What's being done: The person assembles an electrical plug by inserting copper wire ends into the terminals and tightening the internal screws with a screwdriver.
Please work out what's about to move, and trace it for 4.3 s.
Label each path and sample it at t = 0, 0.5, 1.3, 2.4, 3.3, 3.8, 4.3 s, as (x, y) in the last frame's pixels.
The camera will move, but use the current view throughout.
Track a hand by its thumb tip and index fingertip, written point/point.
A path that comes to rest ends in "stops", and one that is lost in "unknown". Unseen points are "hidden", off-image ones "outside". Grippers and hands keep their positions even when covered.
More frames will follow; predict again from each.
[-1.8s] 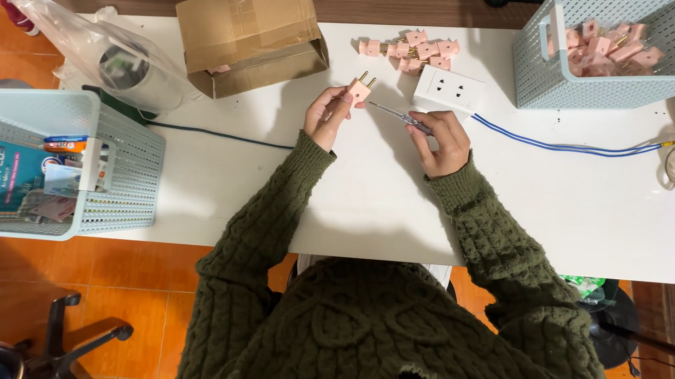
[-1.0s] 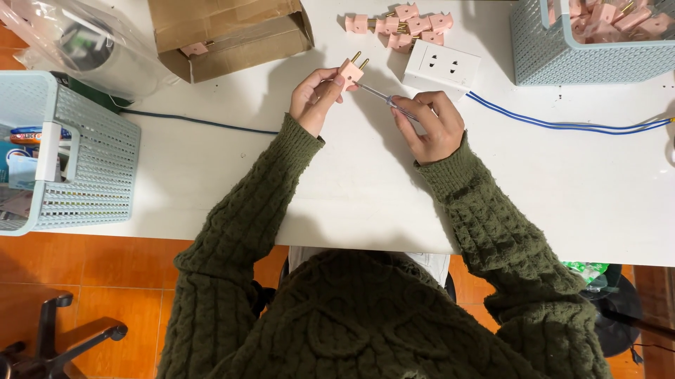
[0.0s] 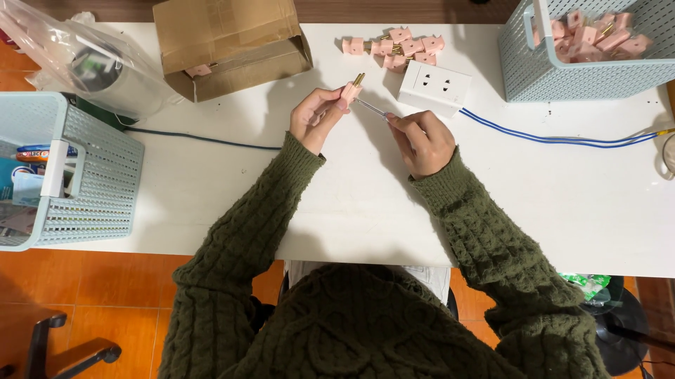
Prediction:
left hand: (347, 103)/(345, 93) (355, 109)/(350, 100) (359, 114)/(355, 108) stops
right hand: (394, 118)/(391, 119) (387, 125)/(401, 113) stops

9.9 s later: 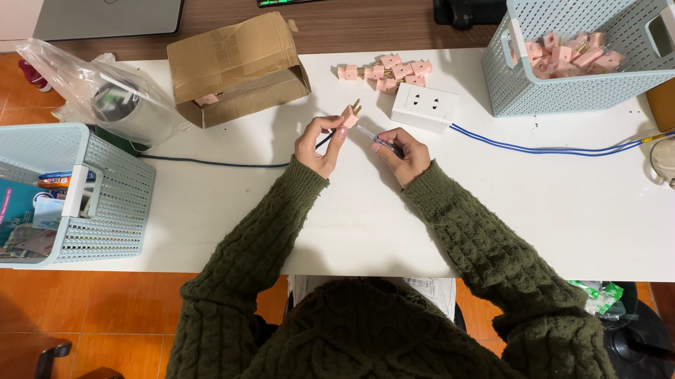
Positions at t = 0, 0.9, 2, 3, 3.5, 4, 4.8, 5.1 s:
left hand: (344, 129)/(341, 125) (343, 129)/(342, 125) (335, 129)/(335, 128) (331, 126)/(334, 106) (342, 131)/(348, 111) (345, 132)/(350, 113) (346, 133)/(349, 120) (344, 133)/(343, 125)
right hand: (372, 145)/(378, 140) (372, 145)/(377, 142) (374, 150)/(366, 158) (375, 145)/(370, 135) (372, 147)/(369, 139) stops

